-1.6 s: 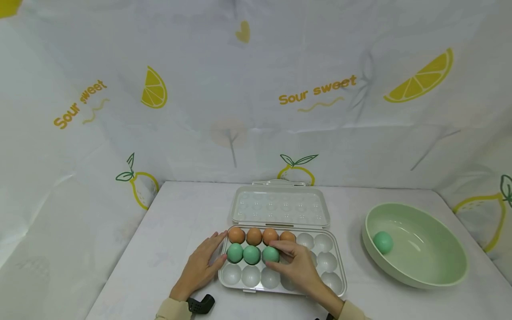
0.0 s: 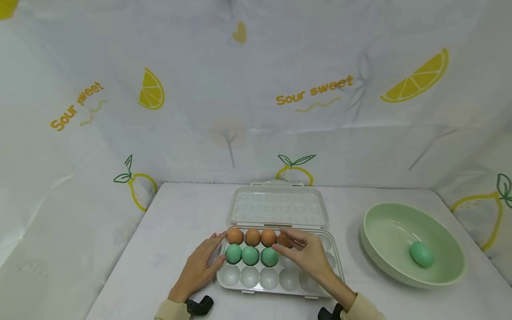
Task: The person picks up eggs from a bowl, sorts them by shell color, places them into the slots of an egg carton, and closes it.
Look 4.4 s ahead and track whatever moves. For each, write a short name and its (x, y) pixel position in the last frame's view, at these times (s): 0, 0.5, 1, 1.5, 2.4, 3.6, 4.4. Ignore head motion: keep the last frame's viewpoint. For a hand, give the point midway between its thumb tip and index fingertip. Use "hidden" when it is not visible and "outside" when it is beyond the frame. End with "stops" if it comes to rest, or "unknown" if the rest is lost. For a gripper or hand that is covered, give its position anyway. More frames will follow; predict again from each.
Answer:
green egg: (422, 254) (422, 254) (422, 254) (422, 254) (415, 252) (401, 242) (383, 224)
right hand: (283, 240) (310, 224) (349, 219) (391, 230) (415, 248) (404, 242) (389, 221)

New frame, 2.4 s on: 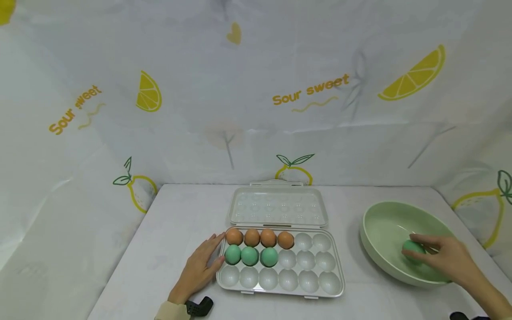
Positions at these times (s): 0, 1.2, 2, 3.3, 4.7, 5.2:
green egg: (413, 251) (399, 240) (381, 223) (299, 242) (287, 258) (287, 258)
right hand: (415, 247) (403, 241) (388, 219) (302, 243) (308, 239) (337, 228)

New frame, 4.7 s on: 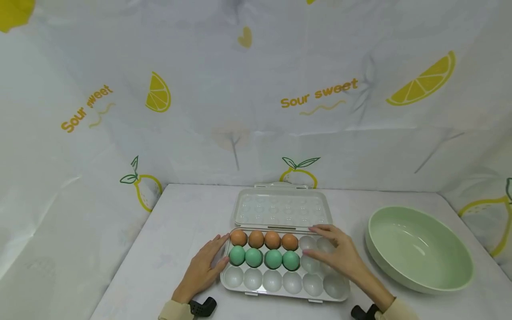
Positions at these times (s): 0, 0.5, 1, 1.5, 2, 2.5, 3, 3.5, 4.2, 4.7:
white plastic egg carton with hinged lid: (284, 241) (284, 241) (284, 241) (284, 241) (284, 235) (285, 247) (286, 256) (285, 262) stops
left hand: (234, 247) (235, 247) (230, 237) (235, 228) (236, 225) (236, 227) (230, 234) (238, 270) (250, 286) (252, 285)
right hand: (313, 242) (342, 231) (339, 232) (340, 230) (343, 229) (352, 229) (352, 242) (348, 279) (331, 299) (329, 295)

